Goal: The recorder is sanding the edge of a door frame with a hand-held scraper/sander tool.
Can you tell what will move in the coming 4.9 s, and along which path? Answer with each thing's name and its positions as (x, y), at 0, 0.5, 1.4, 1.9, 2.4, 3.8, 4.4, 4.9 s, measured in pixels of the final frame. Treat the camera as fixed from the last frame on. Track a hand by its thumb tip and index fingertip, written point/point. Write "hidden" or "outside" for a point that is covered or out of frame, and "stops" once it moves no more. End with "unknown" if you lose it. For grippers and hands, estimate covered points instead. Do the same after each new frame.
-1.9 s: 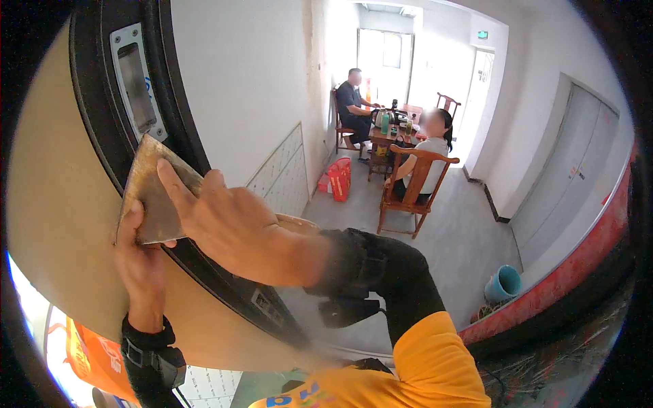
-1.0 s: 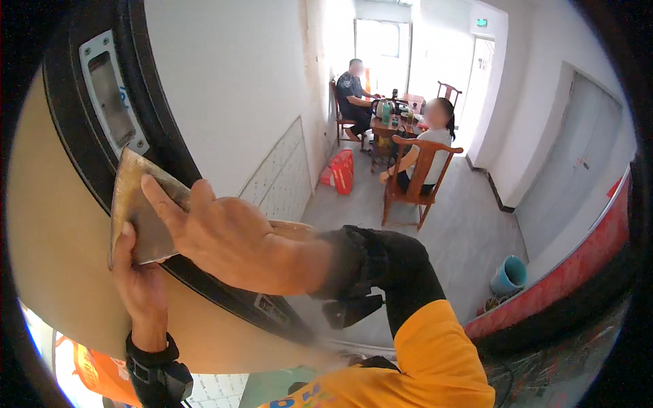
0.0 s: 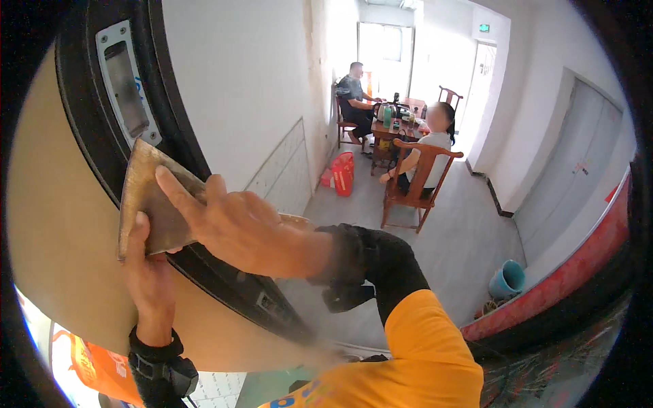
metal scraper with wooden handle: (161, 202) (162, 203) (262, 275) (400, 196) (289, 333) (299, 323) (242, 279) (174, 234)
left hand: (137, 218)/(142, 204) (138, 222)/(149, 209) (167, 233)/(180, 234) (167, 241)/(175, 247) (169, 228)/(181, 235) (167, 236)/(180, 238) (196, 302)/(207, 278) (167, 237)/(176, 217)
right hand: (203, 220)/(172, 167) (205, 224)/(173, 171) (273, 300)/(258, 260) (344, 241)/(306, 246) (303, 345)/(296, 335) (314, 335)/(310, 334) (278, 305)/(270, 303) (192, 245)/(199, 243)

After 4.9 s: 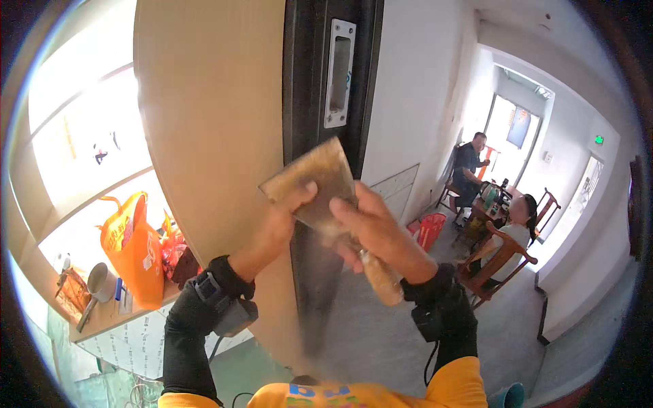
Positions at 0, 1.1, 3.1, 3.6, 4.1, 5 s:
metal scraper with wooden handle: (318, 189) (321, 163) (323, 165) (321, 164) (323, 165) (314, 166)
left hand: (311, 187)/(320, 179) (300, 157)/(313, 147) (317, 160)/(329, 146) (311, 159)/(322, 148) (317, 159)/(329, 144) (305, 161)/(314, 148)
right hand: (336, 202)/(333, 205) (350, 171)/(345, 196) (370, 195)/(351, 139) (356, 197)/(351, 143) (360, 199)/(350, 139) (343, 201)/(350, 148)

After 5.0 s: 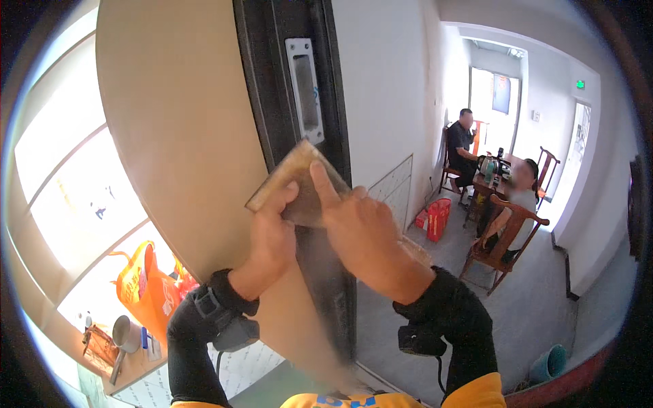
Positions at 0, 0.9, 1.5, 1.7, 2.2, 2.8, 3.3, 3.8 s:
metal scraper with wooden handle: (302, 188) (304, 188) (314, 177) (323, 176) (322, 169) (318, 171) (318, 168) (321, 163)
left hand: (292, 184)/(299, 170) (292, 179)/(304, 165) (346, 262)/(350, 222) (312, 215)/(327, 173) (313, 191)/(322, 162) (301, 196)/(316, 161) stops
right hand: (338, 215)/(332, 162) (337, 216)/(331, 165) (346, 200)/(341, 152) (345, 203)/(337, 156) (350, 194)/(340, 149) (342, 196)/(332, 150) (339, 196)/(335, 148) (343, 189)/(340, 142)

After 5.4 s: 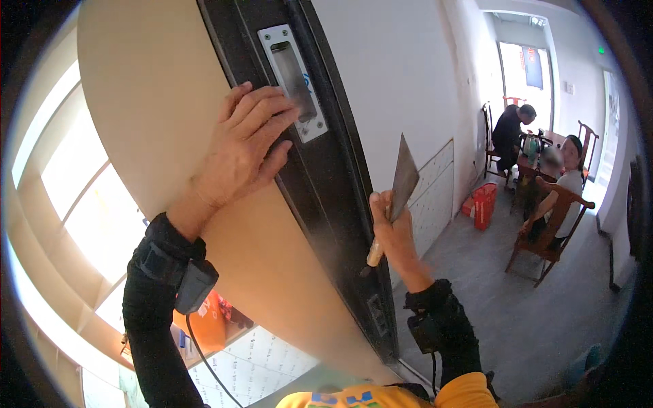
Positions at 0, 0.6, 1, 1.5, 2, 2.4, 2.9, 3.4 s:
metal scraper with wooden handle: (403, 182) (361, 172) (374, 161) (365, 160) (374, 196) (350, 259) (374, 277) (376, 274)
left hand: (279, 147)/(291, 114) (292, 129)/(312, 109) unknown
right hand: (372, 198)/(379, 203) (359, 209)/(376, 189) (377, 202)/(392, 185) (367, 196)/(382, 180) (352, 214)/(367, 206) (331, 290)/(349, 274) (356, 308)/(380, 290) (357, 304)/(380, 287)

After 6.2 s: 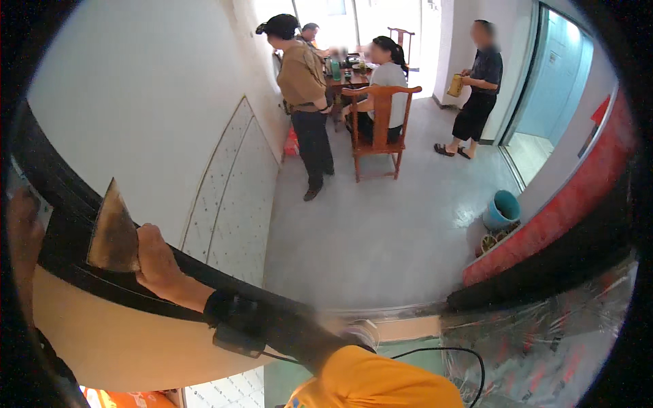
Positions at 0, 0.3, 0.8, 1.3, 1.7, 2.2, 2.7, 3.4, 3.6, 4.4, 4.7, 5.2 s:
metal scraper with wooden handle: (114, 235) (113, 234) (135, 212) (138, 207) (124, 207) (134, 202) (138, 200) stops
right hand: (140, 261)/(137, 236) (139, 262)/(136, 236) (145, 250)/(141, 224) (144, 241)/(144, 219) (135, 244)/(130, 217) (140, 236)/(136, 214) (142, 236)/(141, 213) (138, 228)/(146, 211) (146, 239)/(145, 212) (145, 238)/(143, 214) (136, 229)/(144, 216) (137, 233)/(143, 215)

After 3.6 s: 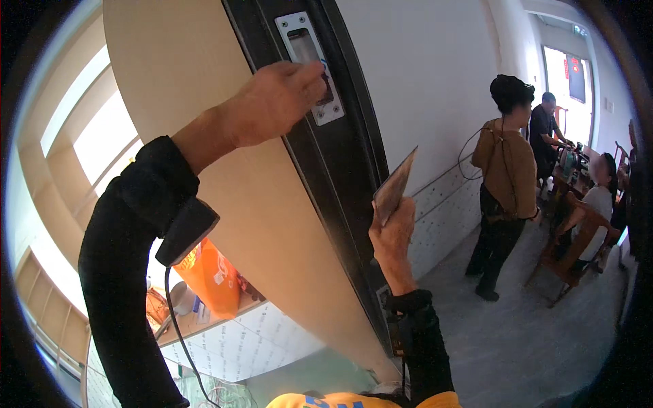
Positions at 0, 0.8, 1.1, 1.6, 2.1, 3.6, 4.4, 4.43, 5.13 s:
thin strip of black film: hidden (293, 62) (285, 53) (273, 26) hidden (285, 33) (286, 27) (284, 26) (282, 47)
left hand: (302, 96)/(313, 87) (284, 42)/(285, 52) (260, 18)/(271, 30) outside (269, 51)/(263, 26) (273, 20)/(274, 12) (286, 17)/(279, 21) (273, 16)/(267, 25) (301, 29)/(283, 45)
right hand: (373, 221)/(392, 202) (372, 220)/(389, 203) (373, 207)/(388, 205) (370, 211)/(387, 203) (371, 211)/(386, 204) (369, 221)/(383, 205) (373, 224)/(392, 204) (373, 223)/(392, 204) (367, 226)/(387, 206)

